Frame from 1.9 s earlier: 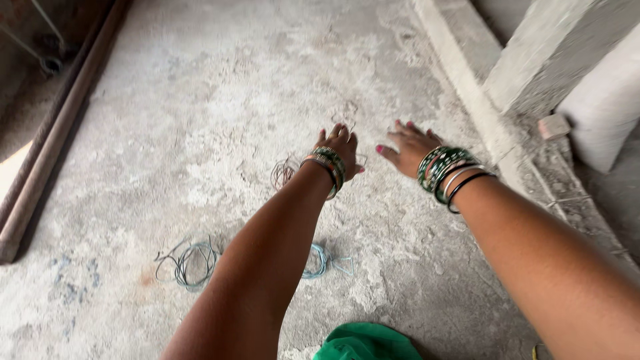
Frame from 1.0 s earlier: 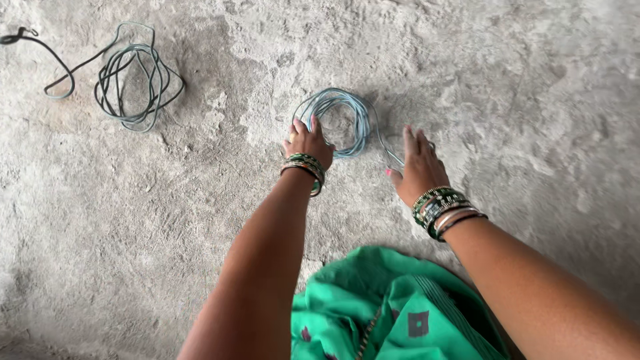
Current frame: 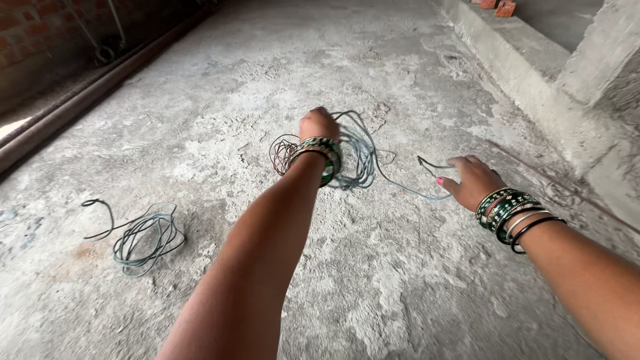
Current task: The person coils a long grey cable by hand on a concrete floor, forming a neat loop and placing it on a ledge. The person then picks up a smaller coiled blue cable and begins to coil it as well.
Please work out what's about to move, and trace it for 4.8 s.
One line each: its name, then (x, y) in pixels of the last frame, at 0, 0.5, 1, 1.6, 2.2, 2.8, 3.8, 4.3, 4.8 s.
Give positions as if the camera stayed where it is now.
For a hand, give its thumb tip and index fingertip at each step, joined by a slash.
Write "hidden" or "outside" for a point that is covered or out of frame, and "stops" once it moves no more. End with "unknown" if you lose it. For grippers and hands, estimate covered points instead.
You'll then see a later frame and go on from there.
light blue-grey cable coil: (350, 150) (452, 191) (455, 174) (432, 210) (441, 194) (464, 160) (438, 178) (441, 176) (475, 184)
left hand: (327, 112)/(327, 115) (404, 128)/(409, 128) (396, 161)/(392, 156) (391, 197)/(374, 186) (429, 188)/(423, 192) (361, 176)/(364, 176) (401, 172)/(401, 175) (393, 167)/(397, 170) (450, 183)/(445, 162)
right hand: (441, 177)/(451, 156) (456, 171)/(483, 145) (483, 143)/(490, 139) (436, 172)/(436, 183) (453, 183)/(451, 194) (517, 163)/(500, 168) (447, 166)/(450, 174) (428, 195)/(440, 179) (490, 166)/(487, 172)

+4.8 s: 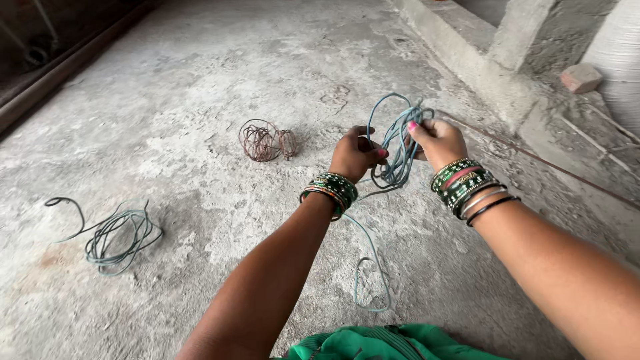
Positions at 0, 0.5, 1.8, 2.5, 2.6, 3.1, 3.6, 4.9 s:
light blue-grey cable coil: (399, 148) (428, 120) (349, 151) (350, 159) (351, 161) (352, 152) (343, 162) (361, 173)
left hand: (381, 149)/(373, 130) (270, 144)/(271, 125) (368, 156)/(361, 157) (358, 153)/(356, 158) (353, 151)/(353, 157) (367, 190)/(367, 178) (348, 171)/(351, 170) (358, 174)/(360, 180)
right hand: (412, 125)/(411, 131) (482, 95)/(463, 114) (376, 181)/(376, 169) (381, 163)/(383, 151) (380, 162)/(384, 151) (385, 152)/(381, 153) (393, 173)/(387, 180) (402, 176)/(400, 176)

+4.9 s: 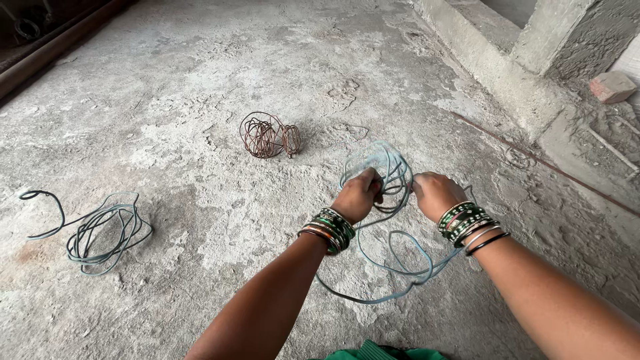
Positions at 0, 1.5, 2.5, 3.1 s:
light blue-grey cable coil: (378, 180) (357, 162) (343, 164) (297, 190)
left hand: (375, 181)/(376, 187) (352, 173)/(351, 175) (331, 179)/(330, 182) (268, 177)/(266, 188)
right hand: (419, 186)/(416, 186) (380, 186)/(379, 192) (433, 162)/(426, 174) (442, 190)/(446, 203)

